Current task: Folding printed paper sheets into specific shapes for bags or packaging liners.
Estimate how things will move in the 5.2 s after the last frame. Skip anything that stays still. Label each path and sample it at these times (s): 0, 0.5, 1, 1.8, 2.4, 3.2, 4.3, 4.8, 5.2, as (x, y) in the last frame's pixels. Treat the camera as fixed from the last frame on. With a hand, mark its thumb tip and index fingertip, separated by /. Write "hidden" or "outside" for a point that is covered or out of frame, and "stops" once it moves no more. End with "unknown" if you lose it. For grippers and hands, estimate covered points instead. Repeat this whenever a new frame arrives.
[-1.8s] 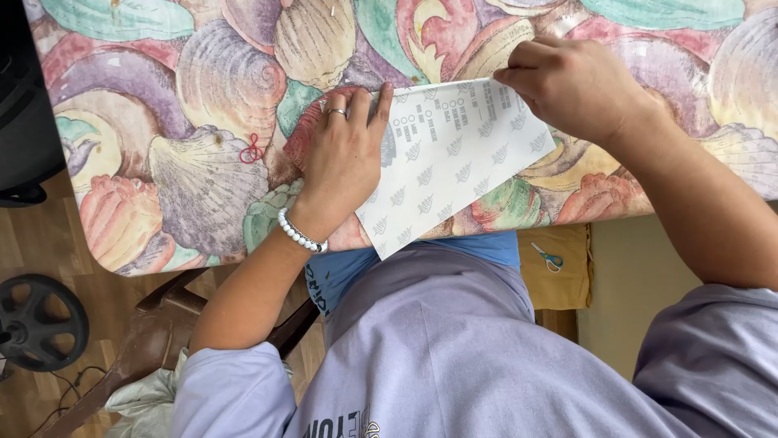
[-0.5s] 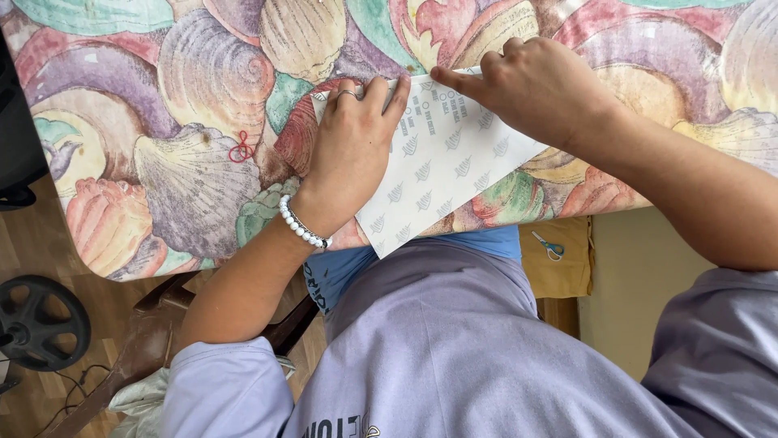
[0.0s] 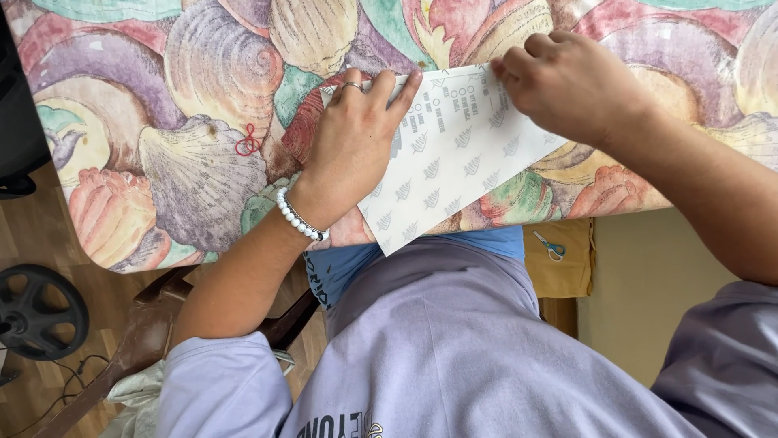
folded leaf-print paper sheet: (438, 146) (442, 143) (446, 144) (448, 146) (445, 140) (508, 133) (493, 129) (490, 124) (480, 121)
left hand: (376, 118)/(417, 75) (415, 99)/(434, 83) (418, 107)/(451, 70) (456, 108)/(468, 74) (461, 93)/(462, 90) (469, 91)/(461, 82) (365, 128)/(375, 122) (379, 164)/(384, 159) (382, 158)/(355, 93)
right hand: (500, 71)/(519, 70) (521, 60)/(527, 66) (522, 70)/(534, 78) (538, 75)/(500, 45) (621, 61)/(579, 32) (555, 151)/(654, 55) (418, 236)/(404, 217) (415, 232)/(408, 215) (419, 232)/(410, 215)

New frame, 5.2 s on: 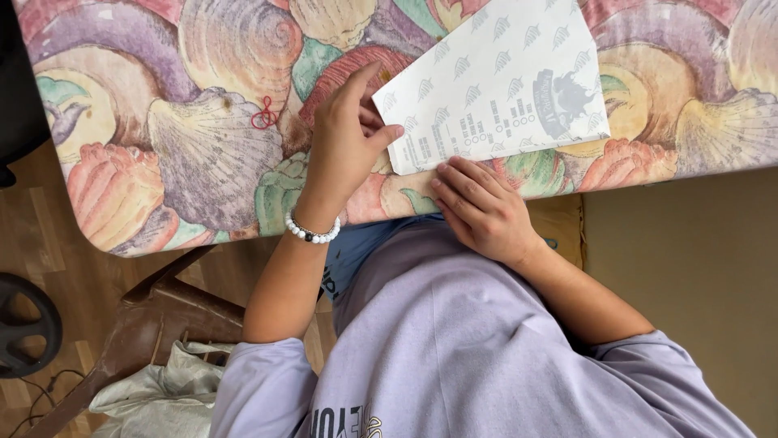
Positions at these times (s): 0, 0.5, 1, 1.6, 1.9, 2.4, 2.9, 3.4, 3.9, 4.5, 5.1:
folded leaf-print paper sheet: (501, 88) (508, 91) (511, 92) (529, 107) (535, 111) (535, 118) (529, 119) (526, 116) (529, 115) (512, 122) (524, 115)
left hand: (400, 130)/(376, 63) (400, 129)/(387, 72) (409, 118)/(404, 92) (426, 165)/(427, 154) (424, 170)/(422, 166) (423, 173)/(421, 172) (421, 173)/(419, 172) (422, 175)/(414, 175) (421, 175)/(413, 171) (415, 171)/(413, 170) (419, 172)/(423, 162)
right hand: (440, 201)/(432, 182) (440, 198)/(435, 183) (440, 197)/(435, 180) (442, 197)/(436, 179) (443, 197)/(437, 180) (466, 194)/(461, 185) (472, 162)/(465, 155) (484, 161)/(477, 162) (473, 164)/(474, 160) (559, 82)/(560, 66) (524, 157)/(523, 156)

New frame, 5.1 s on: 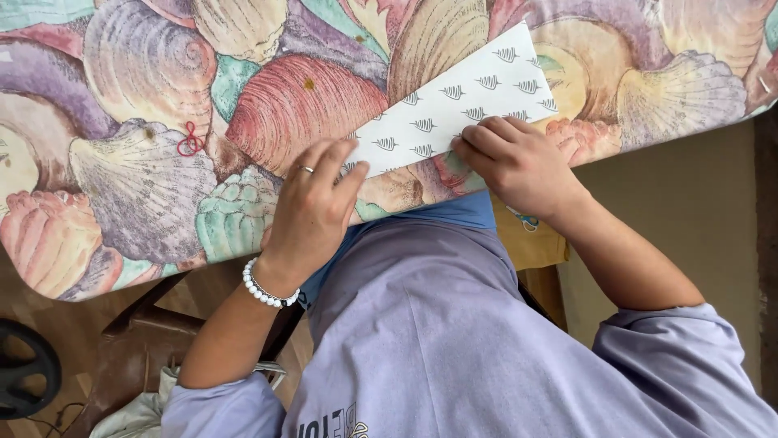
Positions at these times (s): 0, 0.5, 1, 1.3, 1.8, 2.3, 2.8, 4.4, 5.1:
folded leaf-print paper sheet: (456, 107) (459, 104) (459, 105) (457, 106) (453, 110) (460, 99) (451, 113) outside outside
left hand: (359, 178)/(361, 167) (361, 178)/(367, 174) (358, 182)/(379, 156) (370, 174)/(380, 154) (371, 169)/(377, 162) (373, 170)/(379, 159) (368, 162)/(389, 109) (277, 38)/outside outside
right hand: (464, 149)/(464, 147) (494, 132)/(488, 135) (492, 142)/(488, 137) (479, 142)/(470, 121) (454, 107)/(443, 69) (508, 105)/(517, 107) (476, 78)/(468, 37) outside outside

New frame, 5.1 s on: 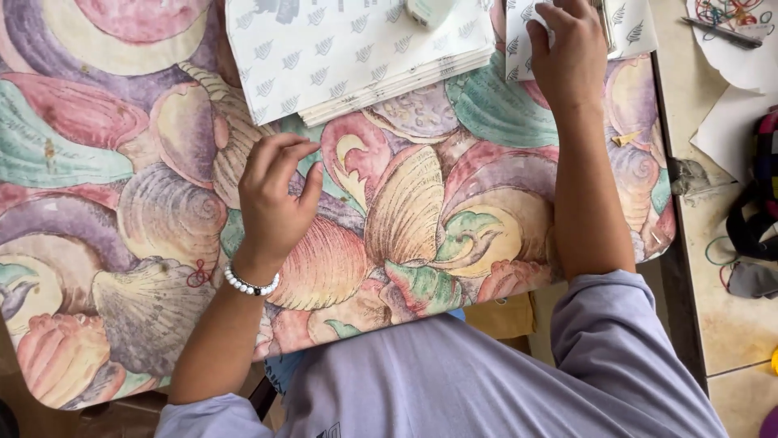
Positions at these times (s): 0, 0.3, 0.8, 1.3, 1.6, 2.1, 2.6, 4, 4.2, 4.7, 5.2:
folded leaf-print paper sheet: (535, 36) (528, 41) (530, 36) (552, 63) (563, 76) (451, 226) (427, 222) (431, 221) (431, 222) (436, 219) (440, 216)
left hand: (317, 161)/(313, 144) (410, 144)/(412, 126) (514, 118)/(509, 87) (507, 143)/(515, 123) (500, 179)/(519, 164) (398, 286)/(398, 264) (377, 269)/(377, 262) (356, 272)/(367, 265) (354, 271)/(364, 267) (357, 271)/(367, 260) (363, 268)/(368, 261)
right hand: (538, 21)/(538, 5) (526, 36)/(525, 25) (513, 39)/(514, 36) unknown

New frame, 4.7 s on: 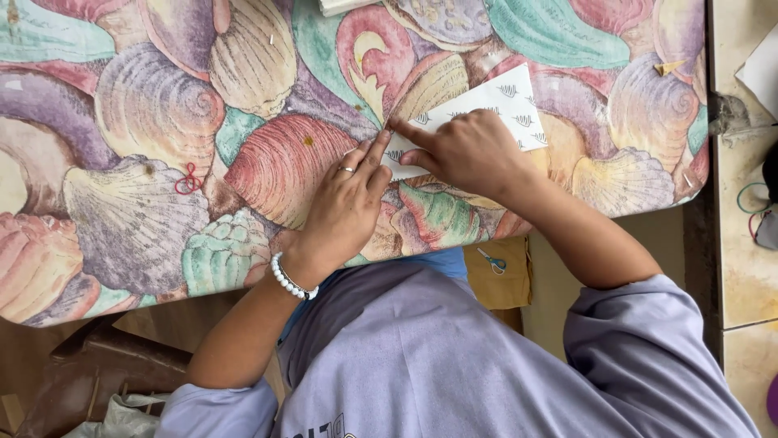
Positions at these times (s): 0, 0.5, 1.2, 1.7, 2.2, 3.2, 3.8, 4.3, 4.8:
folded leaf-print paper sheet: (468, 124) (470, 127) (475, 160) (489, 160) outside outside stops
left hand: (371, 190)/(382, 179) (378, 187)/(384, 178) (369, 191)/(395, 172) (380, 171)/(404, 127) (352, 131)/(347, 91) (343, 119)/(341, 95) outside outside outside
right hand: (408, 156)/(402, 118) (512, 82)/(515, 62) (523, 122)/(524, 121) (576, 158)/(573, 151) outside outside outside outside outside

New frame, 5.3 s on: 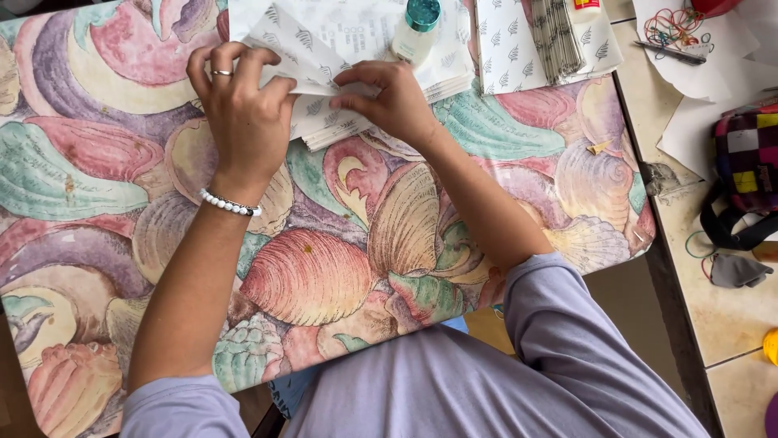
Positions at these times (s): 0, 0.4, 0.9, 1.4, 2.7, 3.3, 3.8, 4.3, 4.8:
bunch of unfolded printed paper sheets: (334, 43) (332, 42) (328, 48) (329, 49) (332, 53) (336, 52) (360, 61) (235, 103) (291, 225)
small glue bottle with teal cap: (416, 32) (416, 32) (416, 32) (416, 32) (416, 32) (416, 32) (442, 23) hidden hidden
left hand: (296, 76)/(290, 73) (291, 150)/(289, 122) (281, 122)/(280, 122) (286, 102)/(273, 96) (313, 122)/(293, 81) (240, 27)/(263, 35) (294, 42)/(291, 30) (163, 123)/(138, 104) (218, 290)/(200, 263)
right hand: (331, 93)/(334, 88) (346, 65)/(347, 59) (337, 84)/(349, 78) (339, 79)/(345, 74) (317, 110)/(328, 83) (326, 111)/(331, 100) (418, 23)/outside unknown

